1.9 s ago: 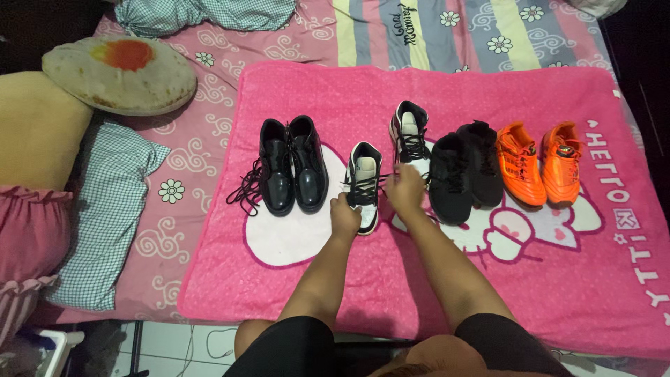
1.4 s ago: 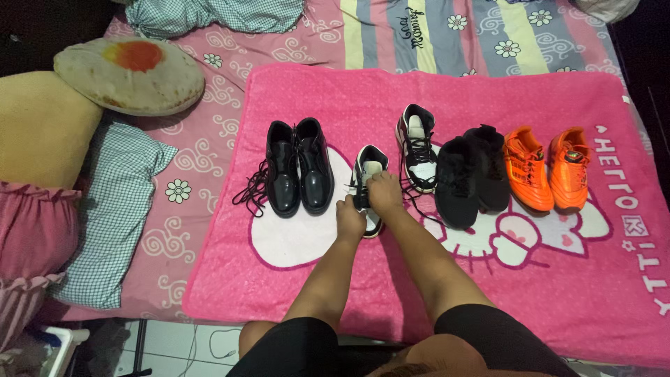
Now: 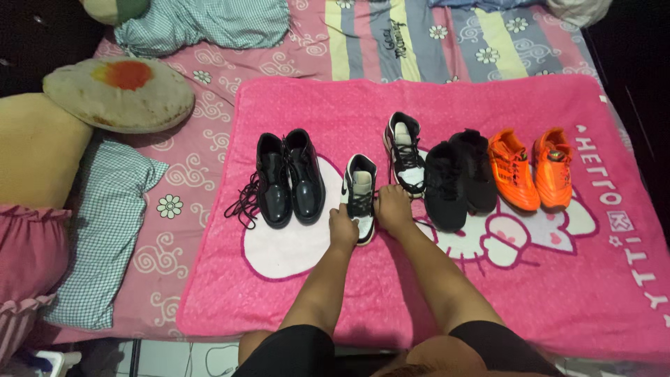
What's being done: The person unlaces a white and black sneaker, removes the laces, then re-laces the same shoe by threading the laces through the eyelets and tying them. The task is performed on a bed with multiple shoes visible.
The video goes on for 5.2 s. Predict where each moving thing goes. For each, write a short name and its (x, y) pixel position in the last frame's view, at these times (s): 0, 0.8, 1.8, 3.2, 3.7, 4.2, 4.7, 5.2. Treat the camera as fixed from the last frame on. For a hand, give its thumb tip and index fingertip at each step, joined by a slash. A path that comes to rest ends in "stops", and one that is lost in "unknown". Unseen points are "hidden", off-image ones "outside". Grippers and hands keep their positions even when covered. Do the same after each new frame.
left hand: (356, 222)/(345, 207) (357, 222)/(346, 202) (344, 195)/(343, 201) (358, 194)/(359, 189) (348, 184)/(348, 185) (341, 192)/(331, 175) (350, 195)/(348, 190) (366, 202)/(365, 198)
right hand: (377, 200)/(381, 196) (377, 200)/(384, 192) (390, 188)/(396, 185) (374, 195)/(377, 197) (376, 198)/(379, 200) (374, 198)/(377, 200) (373, 198)/(376, 198) (376, 201)/(380, 192)

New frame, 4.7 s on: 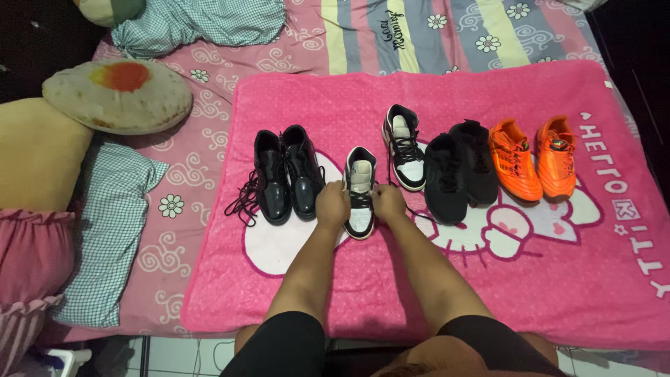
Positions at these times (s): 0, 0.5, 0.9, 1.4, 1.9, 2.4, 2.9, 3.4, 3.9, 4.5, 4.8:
left hand: (347, 190)/(344, 186) (363, 197)/(362, 193) (358, 196)/(357, 194) (345, 194)/(339, 181) (351, 198)/(343, 204) (351, 200)/(343, 207) stops
right hand: (371, 192)/(375, 192) (374, 195)/(378, 186) (371, 195)/(377, 191) (358, 199)/(362, 194) (377, 183)/(376, 181) (360, 194)/(360, 190) (389, 175)/(393, 178) (354, 196)/(353, 190) (399, 170)/(401, 172) (351, 198)/(354, 191) (359, 190)/(359, 186)

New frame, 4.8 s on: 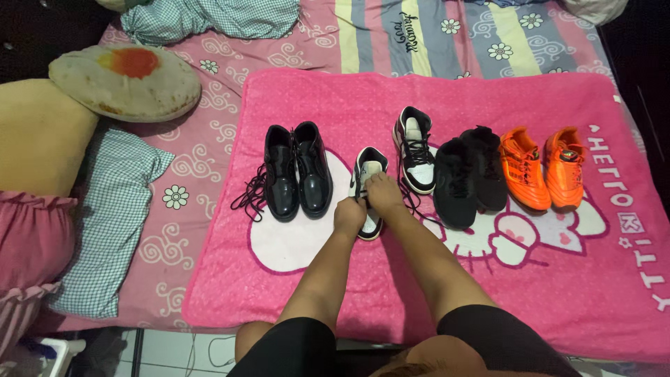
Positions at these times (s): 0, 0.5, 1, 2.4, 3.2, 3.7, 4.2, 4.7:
black sneaker shoelace: (363, 191) (371, 190) (394, 197) (382, 193) (368, 193) (382, 192) (363, 202) (364, 201)
left hand: (362, 198)/(358, 206) (363, 201)/(352, 202) (372, 195)/(370, 194) (380, 195)/(381, 194) (335, 181)/(333, 171) (381, 193)/(378, 192) (308, 181)/(307, 182) (362, 202)/(355, 202)
right hand: (370, 190)/(370, 185) (380, 187)/(385, 181) (432, 186)/(441, 182) (383, 192)/(388, 197) (385, 192)/(387, 193) (384, 192)/(387, 195) (384, 194)/(387, 196) (370, 199)/(370, 196)

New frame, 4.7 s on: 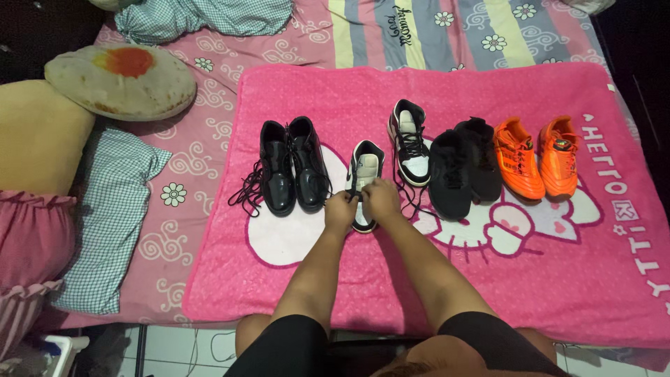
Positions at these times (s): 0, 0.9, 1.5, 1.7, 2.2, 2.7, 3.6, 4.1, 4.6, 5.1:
black sneaker shoelace: (359, 195) (369, 190) (352, 188) (362, 185) (363, 187) (361, 188) (355, 191) (385, 190) (378, 187) (362, 189)
left hand: (357, 196)/(350, 197) (352, 189)/(348, 198) (352, 190)/(349, 198) (350, 190)/(348, 198) (351, 190)/(349, 198) (351, 191)/(349, 199) (353, 191)/(351, 199) (354, 191)/(351, 199) (374, 190)/(374, 189) (333, 185)/(330, 186)
right hand: (365, 193)/(365, 190) (398, 180)/(401, 182) (356, 190)/(358, 188) (377, 174)/(379, 176) (373, 179)/(373, 177) (373, 175)/(375, 177) (355, 193)/(359, 191) (420, 164)/(422, 167) (376, 192)/(381, 191) (380, 189)/(384, 191)

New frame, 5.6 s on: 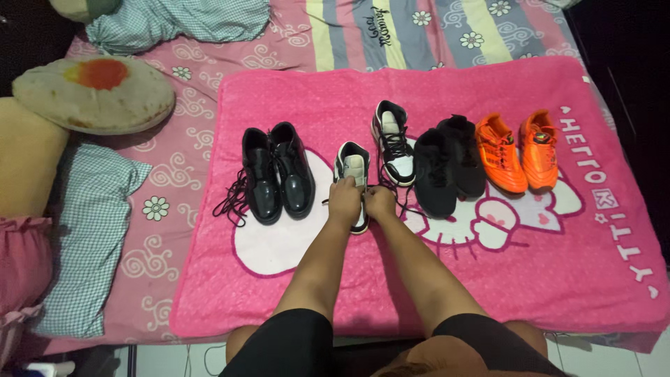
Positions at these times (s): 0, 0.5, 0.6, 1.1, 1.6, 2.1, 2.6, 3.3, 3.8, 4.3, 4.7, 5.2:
black sneaker shoelace: (363, 188) (351, 190) (346, 192) (364, 189) (347, 190) (348, 199) (358, 197) (363, 196) (362, 194) (356, 195) stops
left hand: (358, 194)/(362, 190) (322, 181)/(323, 181) (297, 189)/(297, 190) (359, 194)/(362, 191) (312, 181)/(314, 183) (316, 191)/(306, 178) (354, 212)/(335, 188) (349, 199)/(347, 198) (352, 201)/(350, 198) (351, 211)/(331, 200) stops

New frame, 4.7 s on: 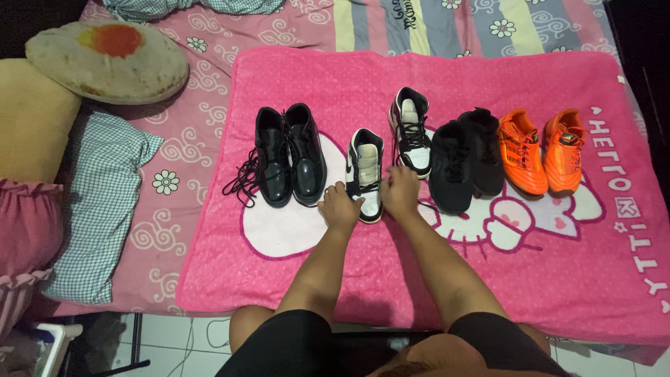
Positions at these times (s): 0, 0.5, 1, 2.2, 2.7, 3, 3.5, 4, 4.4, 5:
black sneaker shoelace: (372, 185) (367, 186) (377, 185) (368, 186) (387, 183) (388, 186) (371, 185) (399, 188) (381, 183) (364, 185)
left hand: (363, 201)/(343, 188) (362, 200)/(341, 188) (363, 202)/(341, 189) (366, 204)/(344, 191) (367, 205)/(344, 192) (367, 204)/(348, 184) (365, 205)/(357, 177) (371, 193)/(369, 188) (372, 184)/(376, 185) (335, 186)/(330, 184)
right hand: (386, 178)/(387, 174) (370, 191)/(372, 186) (396, 173)/(396, 172) (368, 184)/(371, 184) (429, 164)/(431, 165) (420, 170)/(427, 161) (377, 181)/(379, 178) (434, 154)/(433, 156) (385, 178)/(391, 181) (382, 178)/(387, 184)

